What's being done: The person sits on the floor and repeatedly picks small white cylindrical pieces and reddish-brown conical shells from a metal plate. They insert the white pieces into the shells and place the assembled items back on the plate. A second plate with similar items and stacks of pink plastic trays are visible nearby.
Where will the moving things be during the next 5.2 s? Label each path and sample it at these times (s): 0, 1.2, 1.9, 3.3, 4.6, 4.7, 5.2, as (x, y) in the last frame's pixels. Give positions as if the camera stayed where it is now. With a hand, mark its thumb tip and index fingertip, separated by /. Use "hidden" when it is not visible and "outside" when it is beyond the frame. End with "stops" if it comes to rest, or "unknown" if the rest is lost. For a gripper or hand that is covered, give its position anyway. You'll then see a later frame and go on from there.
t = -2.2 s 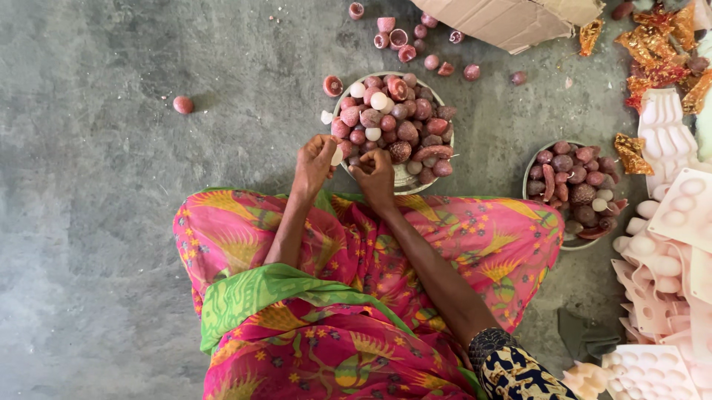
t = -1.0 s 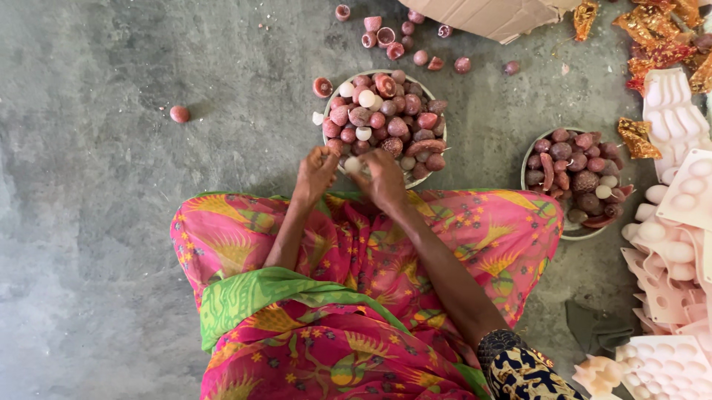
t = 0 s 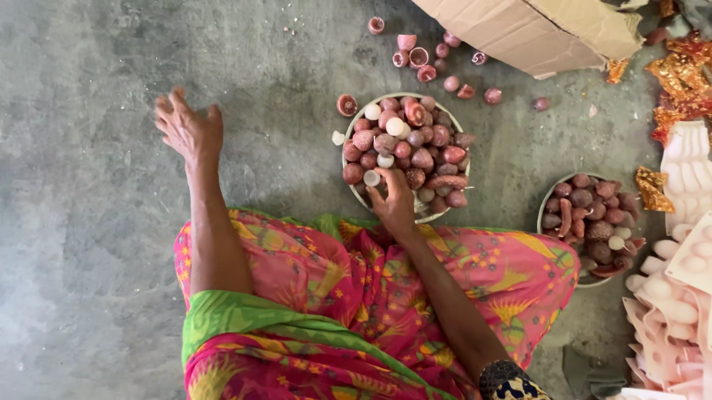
small white piece: (338, 138) (338, 138) (337, 145) (444, 169) (435, 162) stops
thick-rimmed red shell: (347, 106) (347, 106) hidden (381, 239) hidden hidden hidden
left hand: (213, 113)/(182, 94) (306, 150)/(310, 100) (332, 149)/(342, 131) (365, 224)/(373, 231) (341, 210)/(347, 205) (341, 205)/(347, 200) (334, 201)/(343, 192)
right hand: (368, 188)/(376, 172) (482, 196)/(483, 187) (465, 212)/(464, 197) (446, 176)/(457, 160) (381, 211)/(386, 194) (383, 211)/(390, 190) (385, 215)/(387, 197)

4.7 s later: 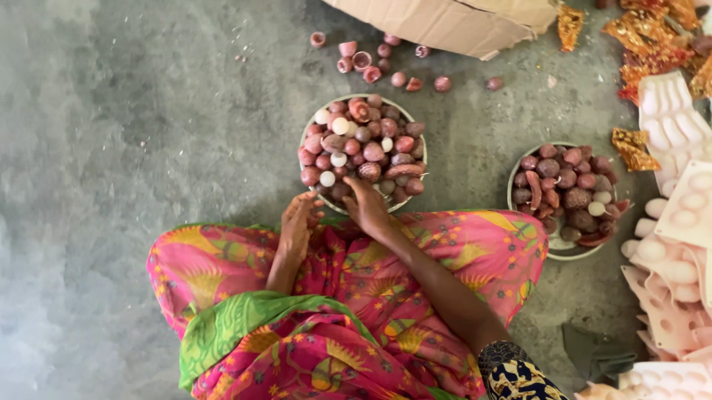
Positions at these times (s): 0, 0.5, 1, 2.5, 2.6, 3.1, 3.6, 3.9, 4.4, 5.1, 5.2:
handful of reddish-brown shells: (362, 61) (362, 61) (362, 61) (362, 61) (362, 61) (362, 61) (346, 53) (294, 37) (247, 152) (332, 214) (337, 216)
small hollow reddish shell: (318, 40) (318, 40) (318, 40) (318, 40) (318, 40) (318, 40) (318, 40) (312, 33) (241, 51) stops
pink conical shell: (372, 74) (372, 74) (372, 74) (372, 74) (372, 74) (372, 74) (358, 73) (326, 74) (276, 76) stops
left hand: (305, 199)/(313, 194) (292, 194)/(304, 186) (298, 194)/(316, 186) (299, 200)/(304, 196) (295, 200)/(299, 196) (292, 200)/(297, 196) (279, 187)/(289, 182) (270, 181)/(280, 174) (226, 181)/(236, 173) (306, 193)/(338, 187) (309, 199)/(340, 191)
right hand: (344, 199)/(347, 178) (345, 202)/(342, 184) (326, 219)/(326, 195) (387, 182)/(387, 170) (429, 163)/(432, 150) (443, 117)/(468, 90) (349, 65)/(375, 42) (300, 55)/(314, 27) (259, 153)/(261, 143) (350, 222)/(350, 187) (356, 221)/(358, 192)

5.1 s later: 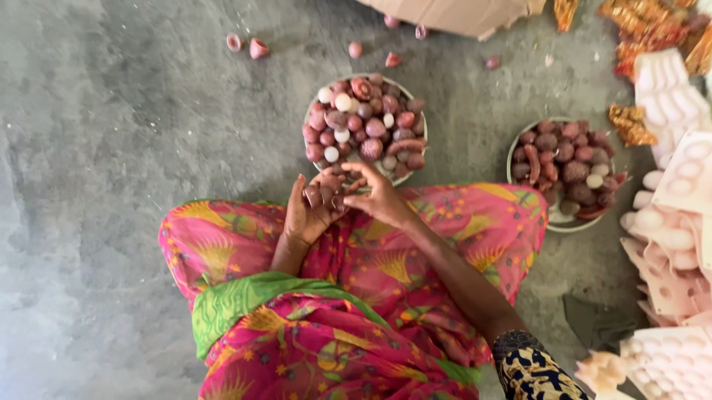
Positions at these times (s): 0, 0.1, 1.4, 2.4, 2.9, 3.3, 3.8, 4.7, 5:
handful of reddish-brown shells: (325, 193) (331, 195) (311, 186) (332, 209) (329, 195) (329, 196) (343, 188) (331, 197) (329, 201)
smooth pink shell: (406, 120) (406, 120) (406, 120) (406, 120) (397, 135) (389, 145) (387, 136) stops
left hand: (299, 176)/(331, 169) (301, 181)/(333, 173) (297, 181)/(314, 172) (330, 193)/(345, 190) (319, 188)/(332, 185) (319, 186)/(333, 182) (328, 183)/(347, 179) (328, 184)/(340, 182) (330, 187)/(341, 185)
right hand: (344, 202)/(342, 167) (349, 200)/(351, 171) (355, 199)/(353, 174) (376, 170)/(377, 160) (392, 151)/(402, 124) (395, 158)/(390, 131) (353, 196)/(354, 172) (404, 177)/(411, 156) (406, 181)/(401, 153)

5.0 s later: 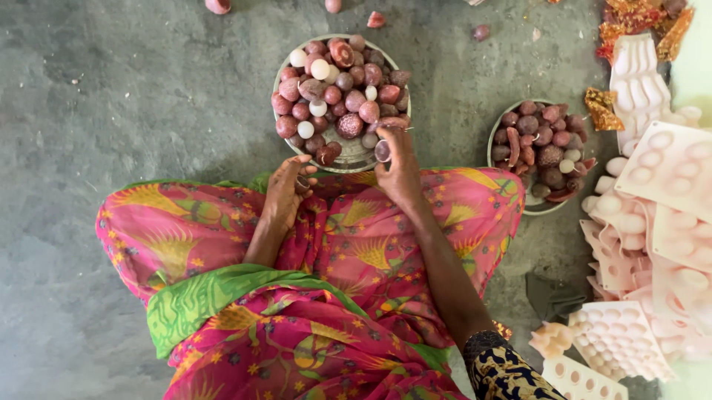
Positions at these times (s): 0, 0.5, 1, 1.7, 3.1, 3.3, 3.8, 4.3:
left hand: (294, 161)/(306, 158) (296, 163)/(307, 160) (297, 161)/(307, 154) (303, 158)/(320, 148) (260, 137)/(271, 131) (265, 138)/(275, 134) (294, 119)/(272, 100) (294, 119)/(271, 111)
right hand: (382, 160)/(380, 130) (359, 172)/(346, 146) (349, 160)/(348, 145) (326, 191)/(317, 175) (329, 134)/(340, 111) (328, 129)/(334, 107) (342, 137)/(342, 124) (331, 150)/(345, 134)

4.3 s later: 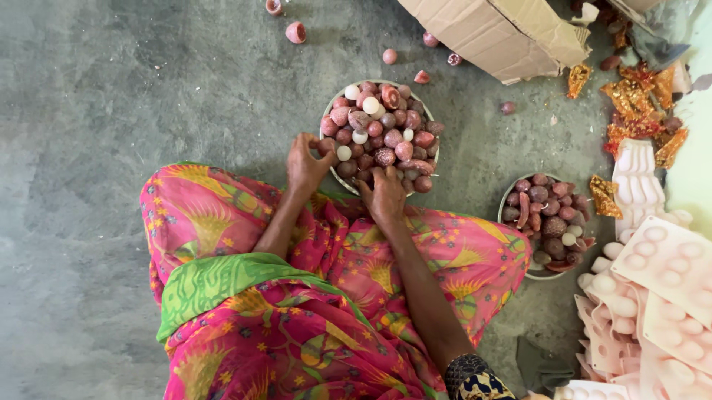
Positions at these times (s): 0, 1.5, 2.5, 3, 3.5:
left hand: (333, 151)/(315, 140) (322, 145)/(318, 138) (331, 143)/(328, 140) (323, 140)/(323, 135) (340, 162)/(338, 153)
right hand: (358, 183)/(373, 172) (407, 168)/(411, 163) (387, 167)/(401, 152) (374, 171)/(383, 151) (382, 194)/(394, 175)

